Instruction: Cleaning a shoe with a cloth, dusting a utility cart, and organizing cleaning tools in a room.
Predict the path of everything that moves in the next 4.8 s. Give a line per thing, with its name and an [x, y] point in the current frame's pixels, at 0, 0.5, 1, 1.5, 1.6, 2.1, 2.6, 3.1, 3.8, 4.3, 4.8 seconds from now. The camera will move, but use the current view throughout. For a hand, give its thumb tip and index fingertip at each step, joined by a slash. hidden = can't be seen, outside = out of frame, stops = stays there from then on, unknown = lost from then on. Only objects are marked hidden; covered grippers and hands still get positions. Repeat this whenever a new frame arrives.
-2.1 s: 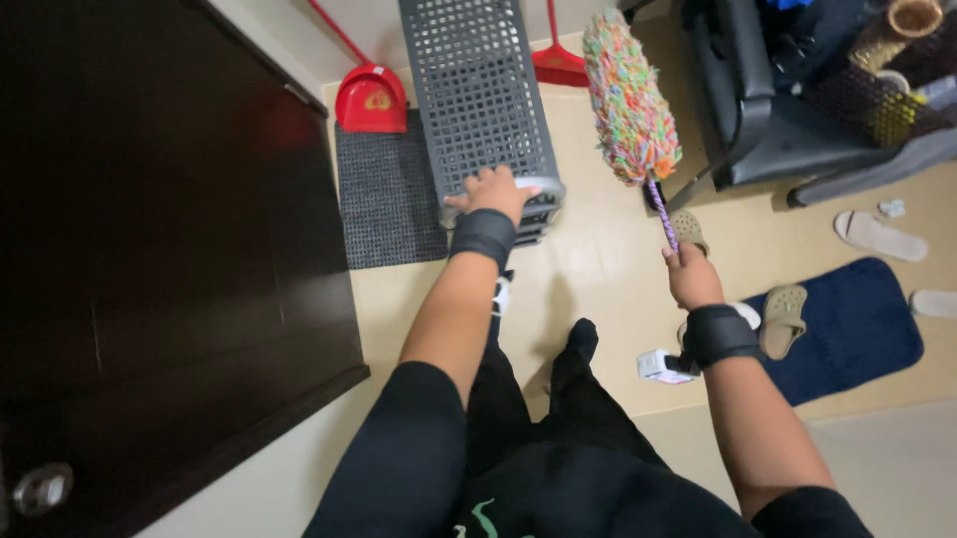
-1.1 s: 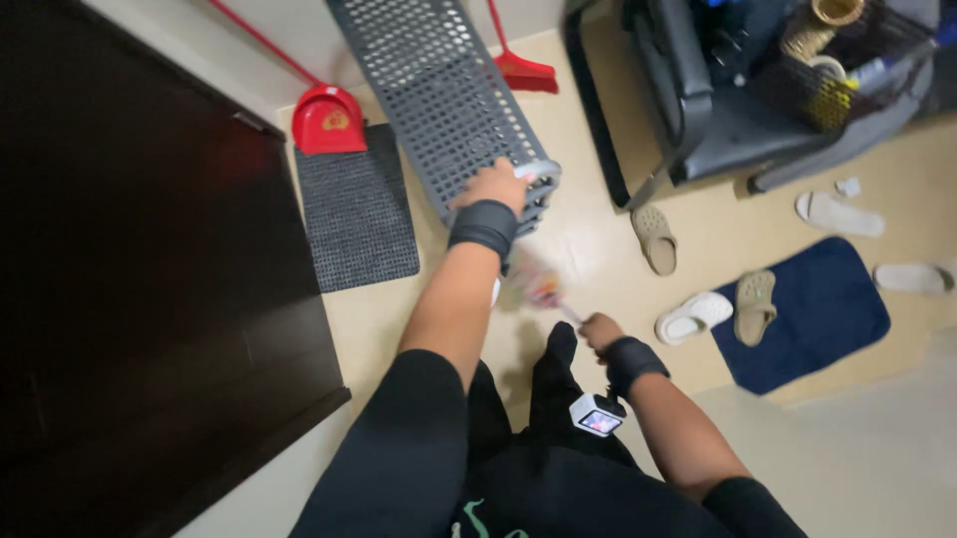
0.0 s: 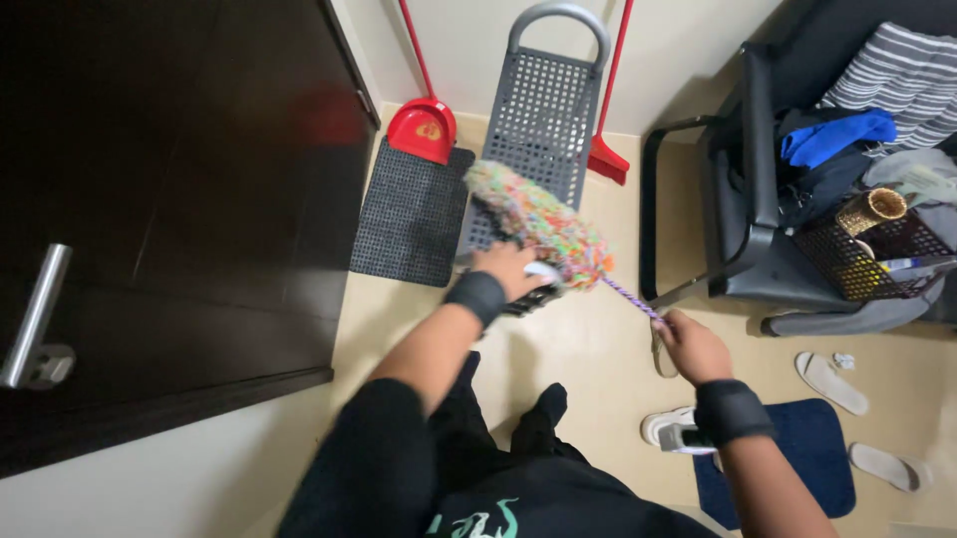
multicolored fluffy duster: [556, 235] [534, 204] [582, 174] [580, 172] [607, 144] [523, 173] [493, 119] [457, 162] [485, 117] [436, 172] [468, 131]
gray perforated utility cart: [531, 157] [498, 181] [501, 177] [506, 183] [508, 180] [493, 190] [459, 201] [460, 190] [455, 188] stops
left hand: [546, 281]/[533, 257] [475, 290]/[458, 270] [468, 284]/[447, 268] [471, 289]/[450, 275] [471, 287]/[453, 274] [448, 299]/[423, 258] [406, 293]/[367, 278] [428, 281]/[391, 260] [428, 277]/[394, 255] [421, 279]/[386, 261] [421, 285]/[382, 268]
right hand: [656, 326]/[667, 324] [597, 309]/[602, 309] [628, 281]/[634, 285] [662, 261]/[670, 263] [657, 242]/[665, 246] [634, 226]/[641, 227] [576, 187]/[578, 192] [554, 185]/[560, 183] [549, 162]/[557, 162] [532, 188]/[533, 188] [534, 173]/[541, 174]

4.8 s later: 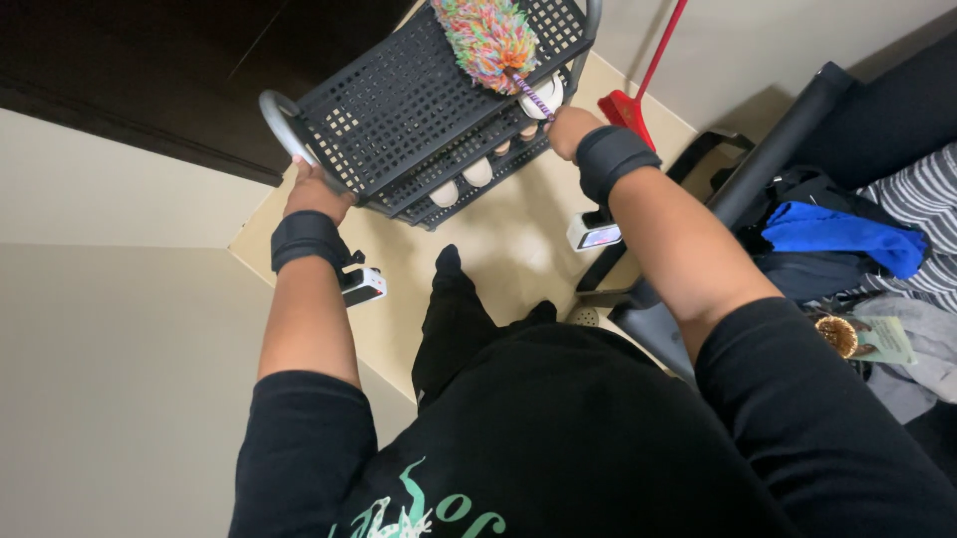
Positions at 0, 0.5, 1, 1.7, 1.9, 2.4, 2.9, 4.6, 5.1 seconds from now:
multicolored fluffy duster: [490, 42] [437, 149] [454, 208] [631, 296] [553, 261] [576, 226] [602, 112] [322, 247] [322, 247]
gray perforated utility cart: [434, 108] [443, 97] [443, 107] [493, 126] [479, 128] [467, 92] [503, 106] outside outside
left hand: [352, 195]/[320, 156] [358, 211]/[328, 170] [360, 214]/[324, 171] [413, 232]/[403, 174] [427, 225]/[420, 169] [416, 230]/[403, 171] [439, 226]/[400, 176] [715, 502]/[682, 528] [445, 470]/[424, 488]
right hand: [546, 130]/[556, 136] [559, 215]/[564, 210] [579, 283]/[582, 280] [628, 346]/[635, 351] [589, 326]/[595, 326] [728, 328]/[723, 305] [803, 157]/[791, 140] unknown

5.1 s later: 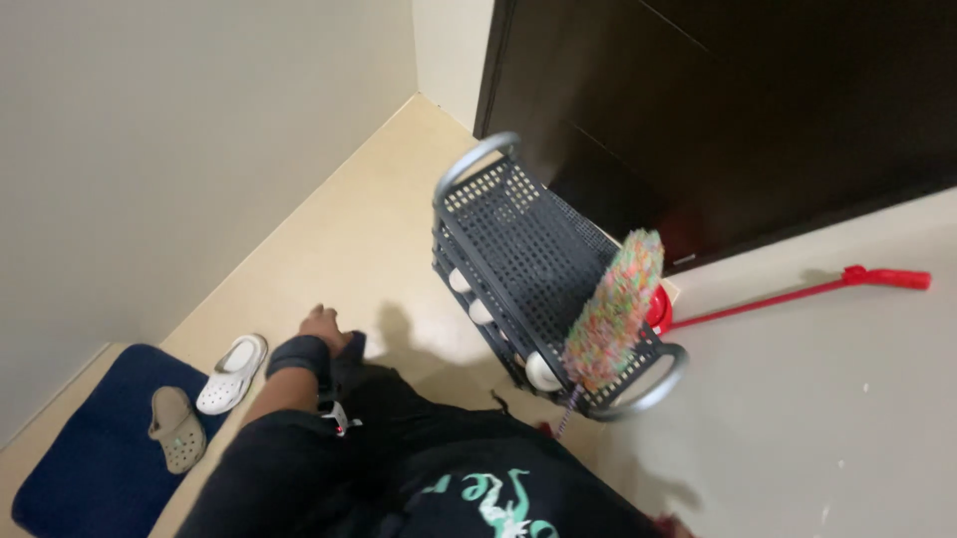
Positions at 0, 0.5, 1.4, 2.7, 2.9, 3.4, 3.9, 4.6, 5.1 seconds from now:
red broom: hidden hidden [453, 138] [453, 66] [452, 63] [457, 67] [462, 103] [343, 321] [497, 164]
left hand: [353, 332]/[335, 307] [354, 306]/[346, 293] [413, 143]/[416, 79] [497, 56]/[490, 50] [495, 50]/[498, 55] [506, 68]/[509, 70] [444, 157]/[442, 157] [368, 290]/[370, 294] [410, 162]/[400, 165]

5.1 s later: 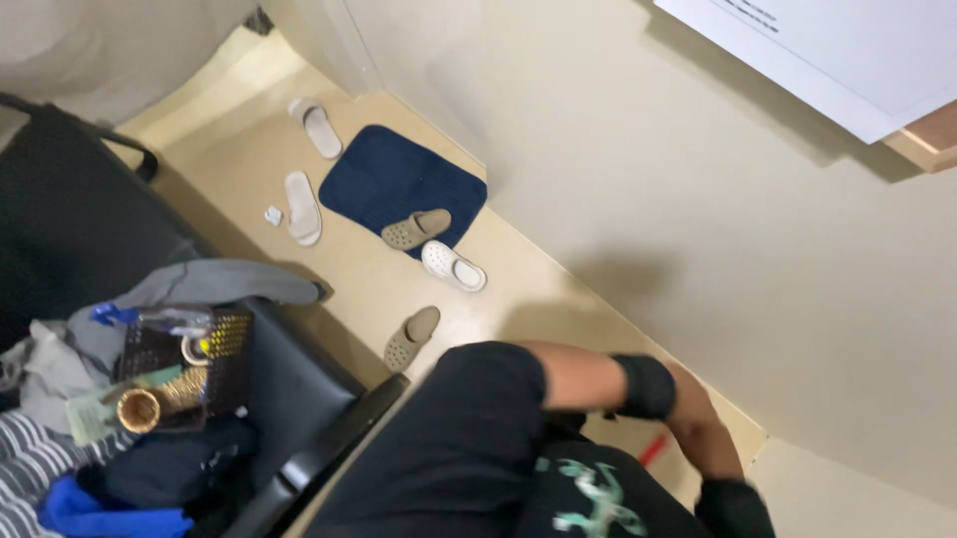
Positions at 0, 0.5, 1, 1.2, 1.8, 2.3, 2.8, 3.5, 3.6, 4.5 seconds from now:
red broom: [653, 448] [729, 398] [608, 300] [543, 248] [626, 300] [755, 422] [708, 377] [501, 230] [494, 248] [792, 461]
left hand: [649, 358]/[643, 343] [710, 429]/[701, 424] [587, 323]/[581, 323] [553, 292]/[546, 294] [668, 351]/[662, 347] [709, 424]/[715, 421] [655, 367]/[656, 365] [581, 268]/[577, 267] [643, 299]/[629, 296] outside
right hand: [568, 345]/[559, 325] [638, 457]/[630, 438] [599, 448]/[594, 431] [585, 436]/[580, 420] [654, 398]/[652, 389] [683, 414]/[702, 405] [644, 367]/[642, 360] [564, 280]/[565, 272] [586, 314]/[585, 304] [699, 509]/[694, 487]

